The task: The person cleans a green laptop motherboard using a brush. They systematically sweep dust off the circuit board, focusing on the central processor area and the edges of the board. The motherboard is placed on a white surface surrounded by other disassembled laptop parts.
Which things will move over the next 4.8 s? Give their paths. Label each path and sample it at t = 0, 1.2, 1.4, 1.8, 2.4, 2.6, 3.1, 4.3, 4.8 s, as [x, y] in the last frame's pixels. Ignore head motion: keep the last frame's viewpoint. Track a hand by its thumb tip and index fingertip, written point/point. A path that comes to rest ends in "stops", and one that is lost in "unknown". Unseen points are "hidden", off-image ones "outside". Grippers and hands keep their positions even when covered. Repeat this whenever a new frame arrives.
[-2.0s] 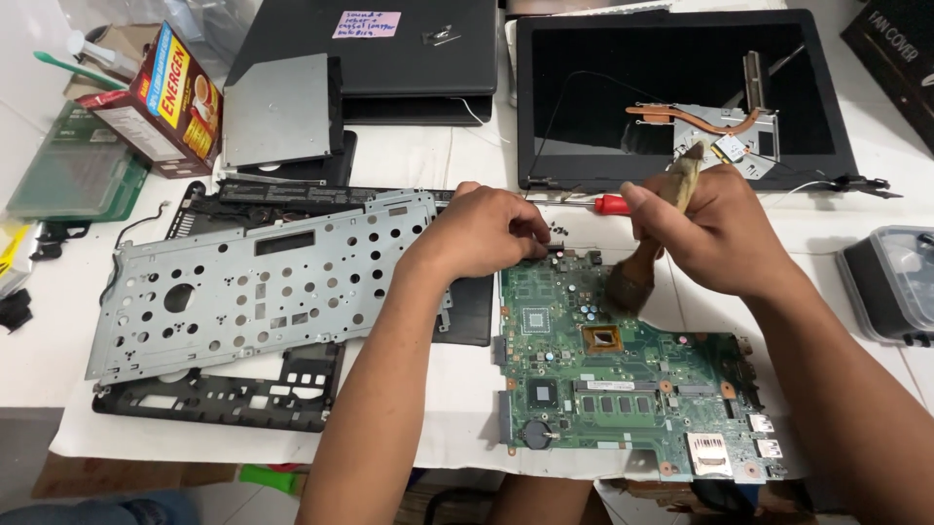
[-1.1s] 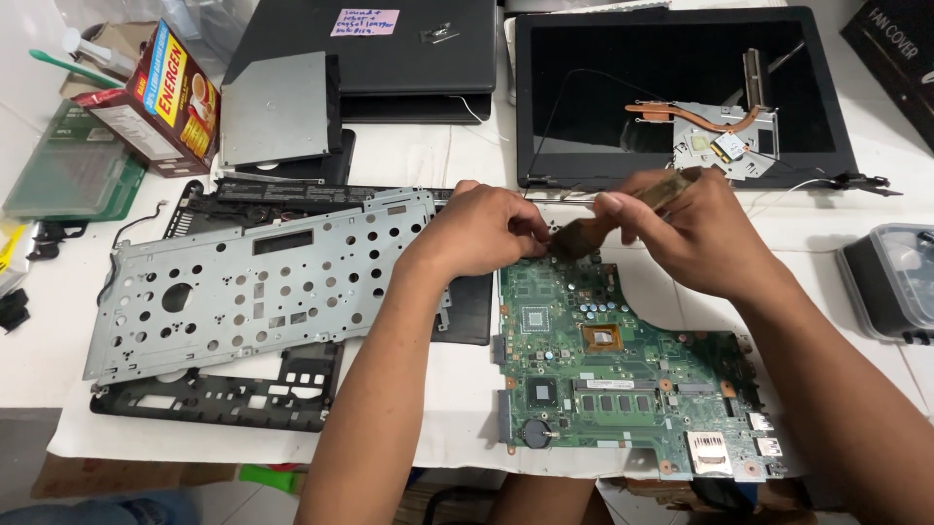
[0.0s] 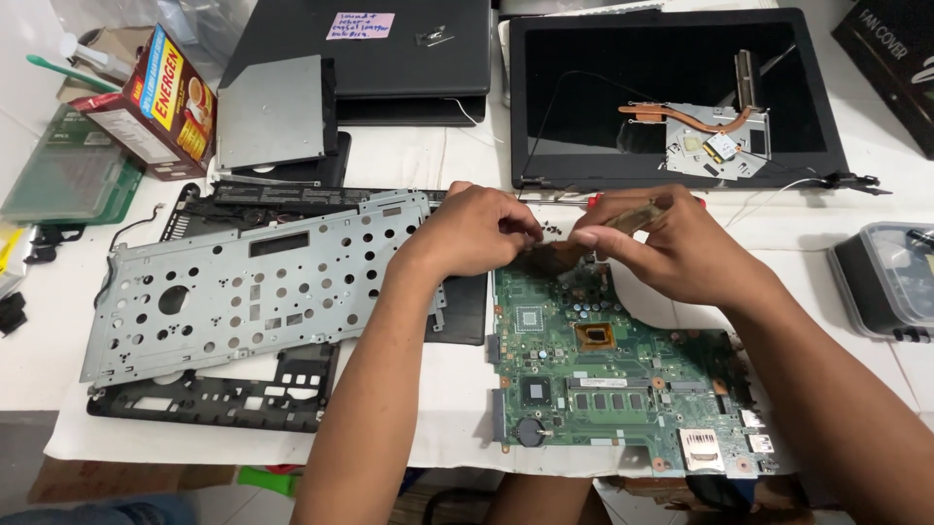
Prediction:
wooden-handled paintbrush: [595, 236] [617, 223] [611, 223] [608, 226] [604, 227] [606, 230] [622, 233] [636, 243] [637, 210]
right hand: [575, 229]/[567, 251] [583, 203]/[586, 242] [583, 201]/[584, 234] [578, 207]/[579, 250] [579, 203]/[596, 254] [579, 202]/[595, 255] [591, 203]/[608, 262] [597, 213]/[609, 264] [606, 182]/[611, 225]

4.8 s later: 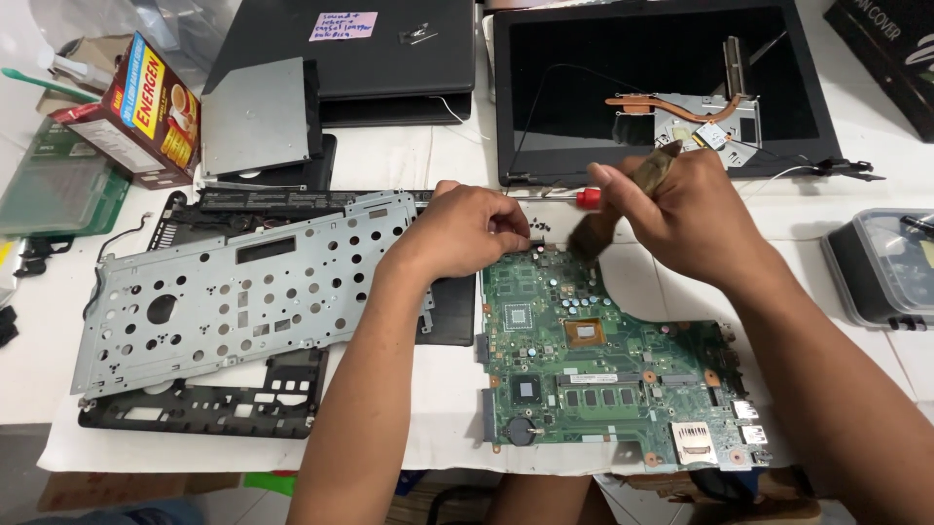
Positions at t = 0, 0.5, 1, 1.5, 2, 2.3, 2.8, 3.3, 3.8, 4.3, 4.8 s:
wooden-handled paintbrush: [620, 203] [613, 200] [630, 204] [603, 218] [597, 248] [596, 251] [592, 246] [592, 245] [591, 246] [592, 241] [584, 244]
left hand: [517, 246]/[519, 242] [516, 247]/[518, 244] [515, 247]/[519, 243] [522, 249]/[519, 244] [534, 254]/[520, 246] [533, 251]/[520, 245] [536, 252]/[520, 247] [535, 253]/[518, 245] [535, 254]/[519, 245] [533, 252]/[521, 246] [529, 248]/[519, 244]
right hand: [587, 175]/[596, 219] [578, 168]/[592, 221] [592, 174]/[602, 226] [576, 189]/[602, 244] [568, 217]/[580, 274] [565, 224]/[594, 280] [563, 221]/[569, 268] [567, 220]/[573, 263] [569, 221]/[576, 262] [567, 214]/[576, 256] [565, 229]/[570, 258]

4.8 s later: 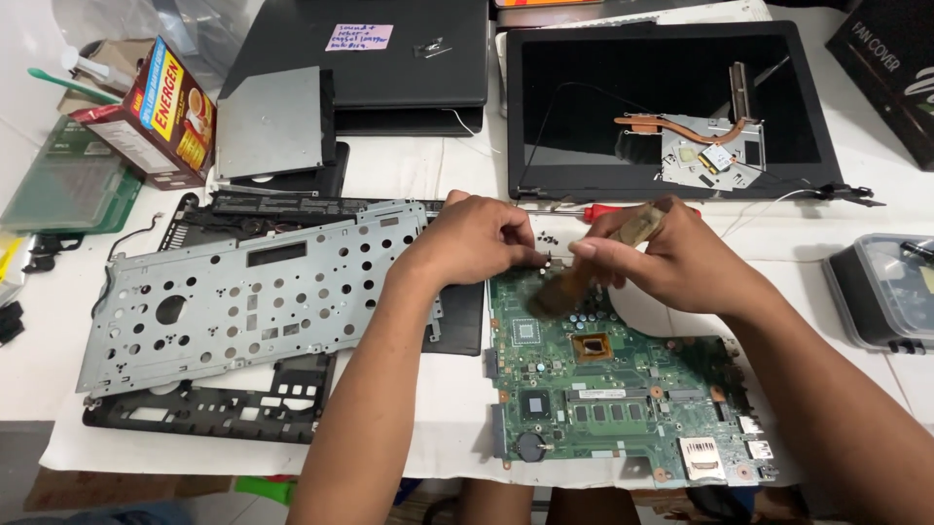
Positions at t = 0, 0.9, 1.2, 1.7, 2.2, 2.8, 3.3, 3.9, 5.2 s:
wooden-handled paintbrush: [595, 261] [582, 253] [585, 259] [580, 256] [569, 269] [579, 263] [569, 264] stops
right hand: [577, 245]/[581, 274] [568, 260]/[555, 261] [565, 264]/[554, 269] [571, 263]/[559, 252] [562, 282]/[548, 272] [561, 272]/[546, 263] stops

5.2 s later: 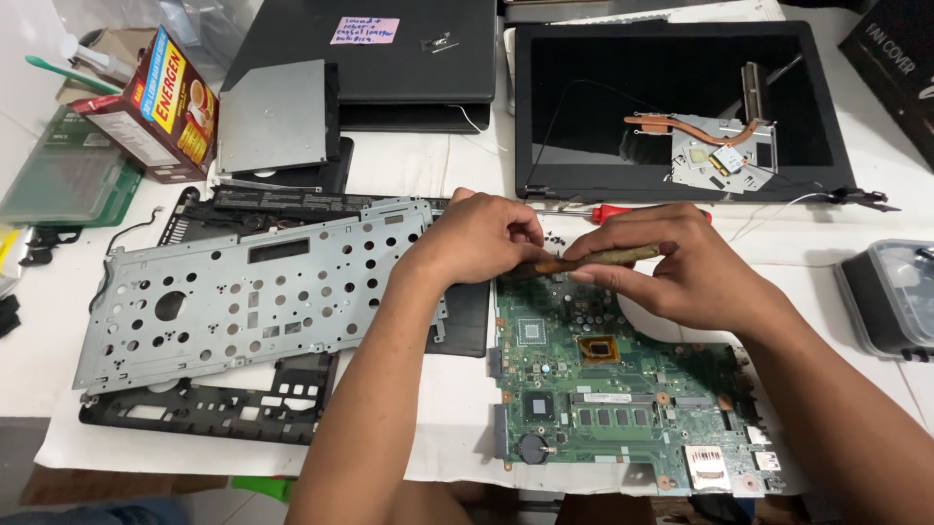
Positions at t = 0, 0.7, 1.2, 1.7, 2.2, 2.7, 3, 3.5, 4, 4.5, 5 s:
wooden-handled paintbrush: [581, 262] [581, 263] [604, 254] [579, 264] [607, 257] [607, 257] [603, 256] [601, 255] [585, 256] [581, 254] [579, 267]
left hand: [545, 257]/[539, 253] [548, 256]/[539, 253] [530, 244]/[542, 253] [535, 213]/[535, 230] [535, 225]/[529, 240] stops
right hand: [574, 270]/[560, 260] [575, 272]/[557, 263] [588, 263]/[583, 252] [571, 283]/[563, 270] [588, 265]/[584, 264] [585, 263]/[582, 263] [584, 265]/[580, 261] [582, 267]/[574, 259] [577, 273]/[562, 259] [574, 275]/[556, 248] [579, 290]/[565, 271]

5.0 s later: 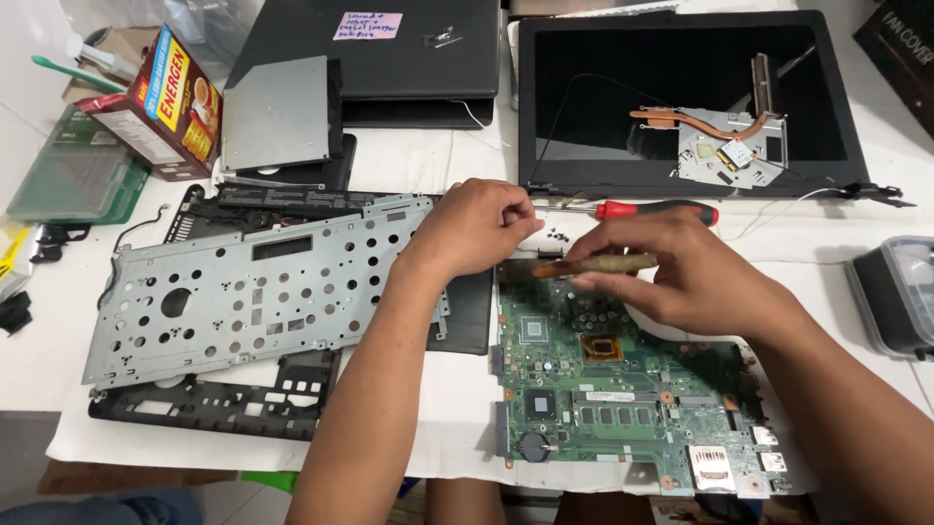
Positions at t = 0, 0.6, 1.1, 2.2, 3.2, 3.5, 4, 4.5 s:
wooden-handled paintbrush: [581, 265] [611, 270] [619, 249] [596, 256] [614, 262] [617, 265] [628, 247] [628, 239]
left hand: [539, 222]/[529, 237] [539, 222]/[530, 238] [540, 224]/[531, 239] [539, 224]/[530, 238] [529, 232]/[530, 239] [529, 236]/[530, 238] [539, 225]/[530, 239] [564, 244]/[539, 252]
right hand: [580, 288]/[566, 269] [596, 271]/[598, 274] [602, 248]/[599, 256] [578, 273]/[562, 257] [586, 247]/[585, 267] [596, 243]/[600, 268] [606, 237]/[610, 260] [610, 227]/[605, 252]

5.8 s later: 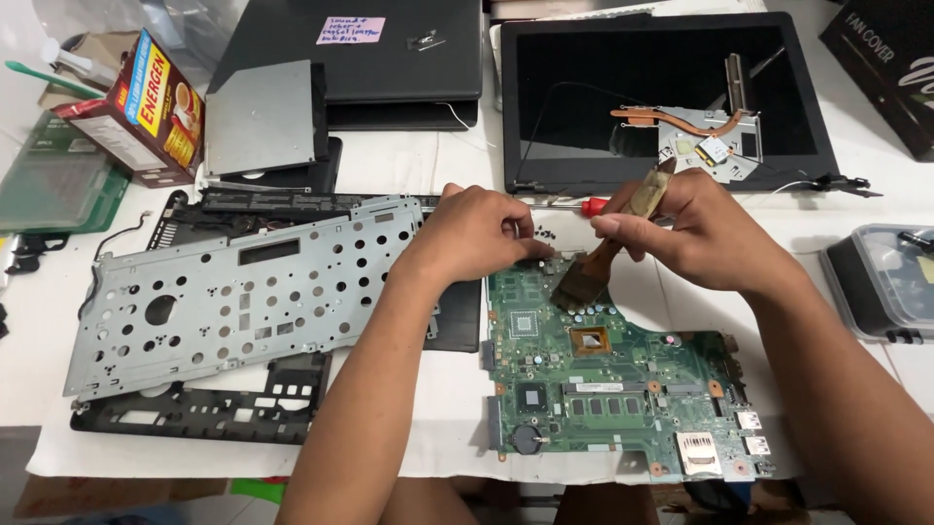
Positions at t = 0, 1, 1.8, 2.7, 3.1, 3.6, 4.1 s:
wooden-handled paintbrush: [616, 236] [596, 244] [608, 279] [583, 331] [585, 275] [584, 308] [591, 277]
right hand: [600, 228]/[601, 248] [578, 248]/[570, 256] [602, 265]/[603, 287] [561, 325]/[573, 345] [568, 280]/[574, 291] [558, 300]/[568, 312] [568, 275]/[565, 286]

